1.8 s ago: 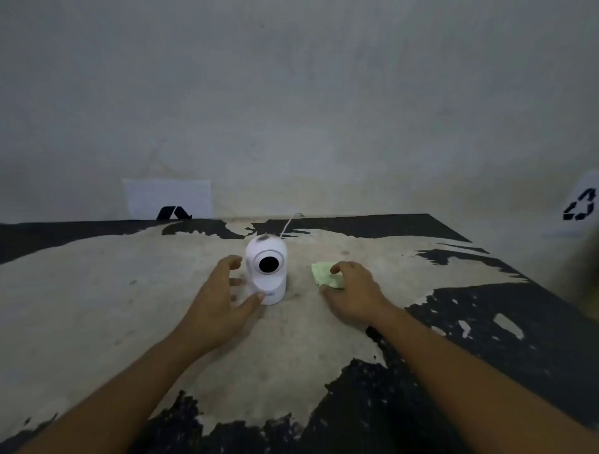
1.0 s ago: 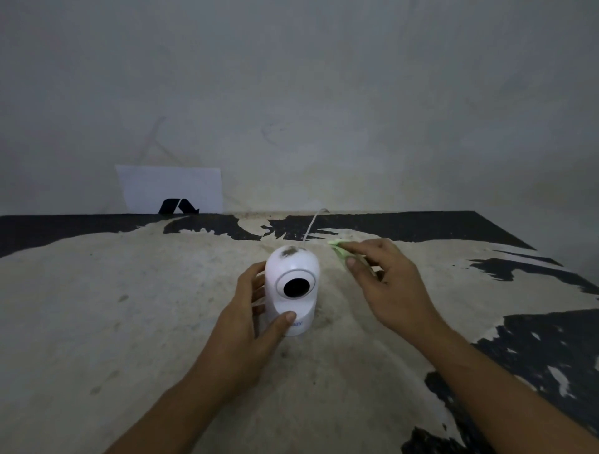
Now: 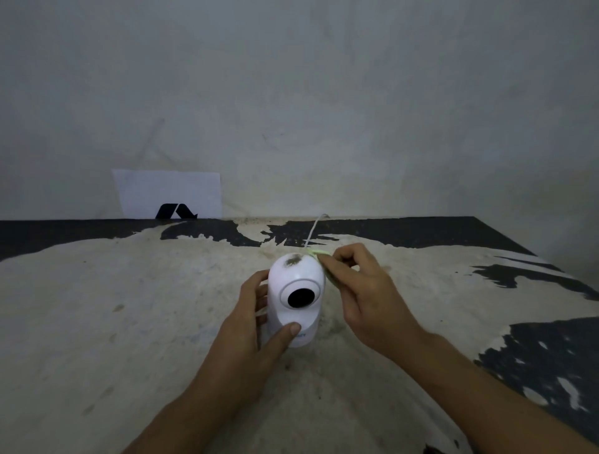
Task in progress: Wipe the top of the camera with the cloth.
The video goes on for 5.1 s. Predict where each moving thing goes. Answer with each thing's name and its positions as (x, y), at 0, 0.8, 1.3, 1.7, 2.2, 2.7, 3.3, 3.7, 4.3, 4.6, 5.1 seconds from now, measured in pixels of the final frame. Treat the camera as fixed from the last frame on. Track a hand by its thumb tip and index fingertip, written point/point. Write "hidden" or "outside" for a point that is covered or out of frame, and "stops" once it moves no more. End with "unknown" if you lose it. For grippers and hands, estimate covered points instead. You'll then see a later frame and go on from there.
light green cloth: (323, 260) (318, 285) (325, 293) (324, 277) (326, 298) (315, 275) (321, 253) (327, 248) (320, 249) (327, 254) (330, 260)
right hand: (337, 279)/(316, 254) (332, 308)/(320, 279) (329, 305)/(323, 279) (328, 300)/(322, 269) (339, 318)/(322, 289) (334, 293)/(314, 265) (339, 266)/(312, 249) (346, 264)/(310, 249) (336, 261)/(303, 248) (340, 258)/(308, 247) (331, 259)/(302, 251)

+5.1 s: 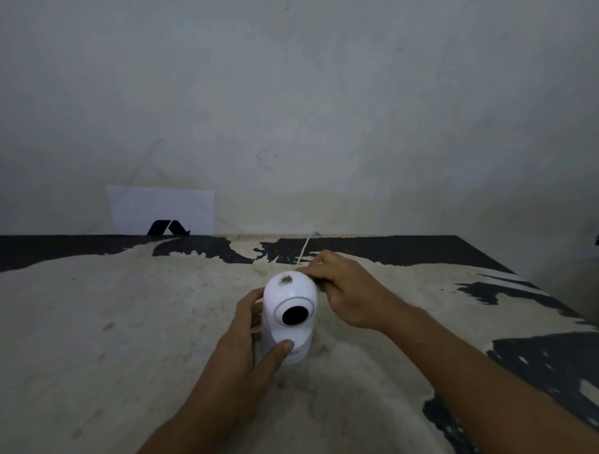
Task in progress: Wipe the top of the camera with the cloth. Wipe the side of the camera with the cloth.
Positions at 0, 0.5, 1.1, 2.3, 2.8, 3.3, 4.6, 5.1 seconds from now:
light green cloth: (323, 278) (327, 285) (308, 311) (279, 283) (268, 291) (272, 289) (286, 304) (276, 309)
left hand: (301, 340)/(269, 286) (299, 344)/(274, 289) (266, 323)/(248, 295) (271, 289)/(270, 269) (256, 286)/(262, 270) (266, 289)/(264, 272) (294, 296)/(294, 272) (275, 288)/(278, 266)
right hand: (323, 277)/(296, 269) (339, 300)/(324, 276) (311, 321)/(316, 309) (286, 327)/(305, 283) stops

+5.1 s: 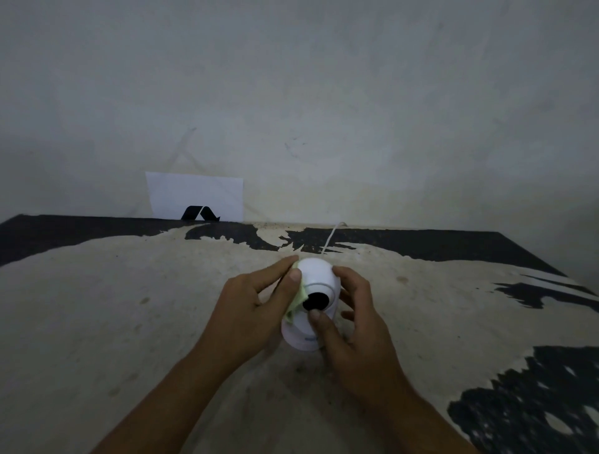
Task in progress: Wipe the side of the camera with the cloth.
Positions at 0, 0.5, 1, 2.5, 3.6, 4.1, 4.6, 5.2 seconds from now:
light green cloth: (297, 294) (319, 283) (300, 295) (275, 339) (299, 281) (300, 279) (299, 286) (320, 282)
left hand: (296, 273)/(301, 252) (309, 282)/(323, 260) (301, 293)/(306, 263) (285, 322)/(282, 299) (294, 272)/(303, 248) (298, 271)/(306, 248) (297, 273)/(306, 252) (324, 288)/(326, 263)

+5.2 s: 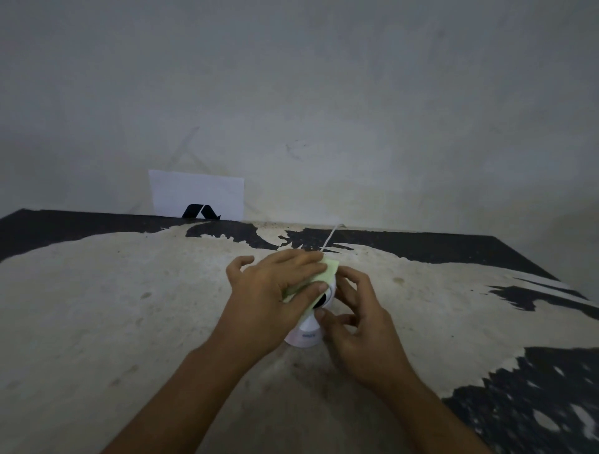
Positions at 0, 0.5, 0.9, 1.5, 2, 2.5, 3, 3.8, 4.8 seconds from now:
light green cloth: (318, 280) (294, 296) (278, 321) (297, 297) (287, 309) (284, 314) (282, 314) (268, 308) (409, 332)
left hand: (323, 285)/(325, 262) (296, 294)/(298, 267) (276, 293)/(280, 277) (296, 300)/(297, 268) (292, 299)/(284, 274) (280, 289)/(285, 267) (279, 288)/(298, 291) (272, 283)/(277, 281) (306, 318)/(305, 306)
right hand: (314, 310)/(327, 270) (315, 310)/(330, 273) (317, 312)/(330, 273) (316, 312)/(328, 274) (317, 312)/(329, 273) (316, 312)/(330, 274) (317, 311)/(330, 273) (317, 312)/(331, 272) (412, 315)/(410, 308)

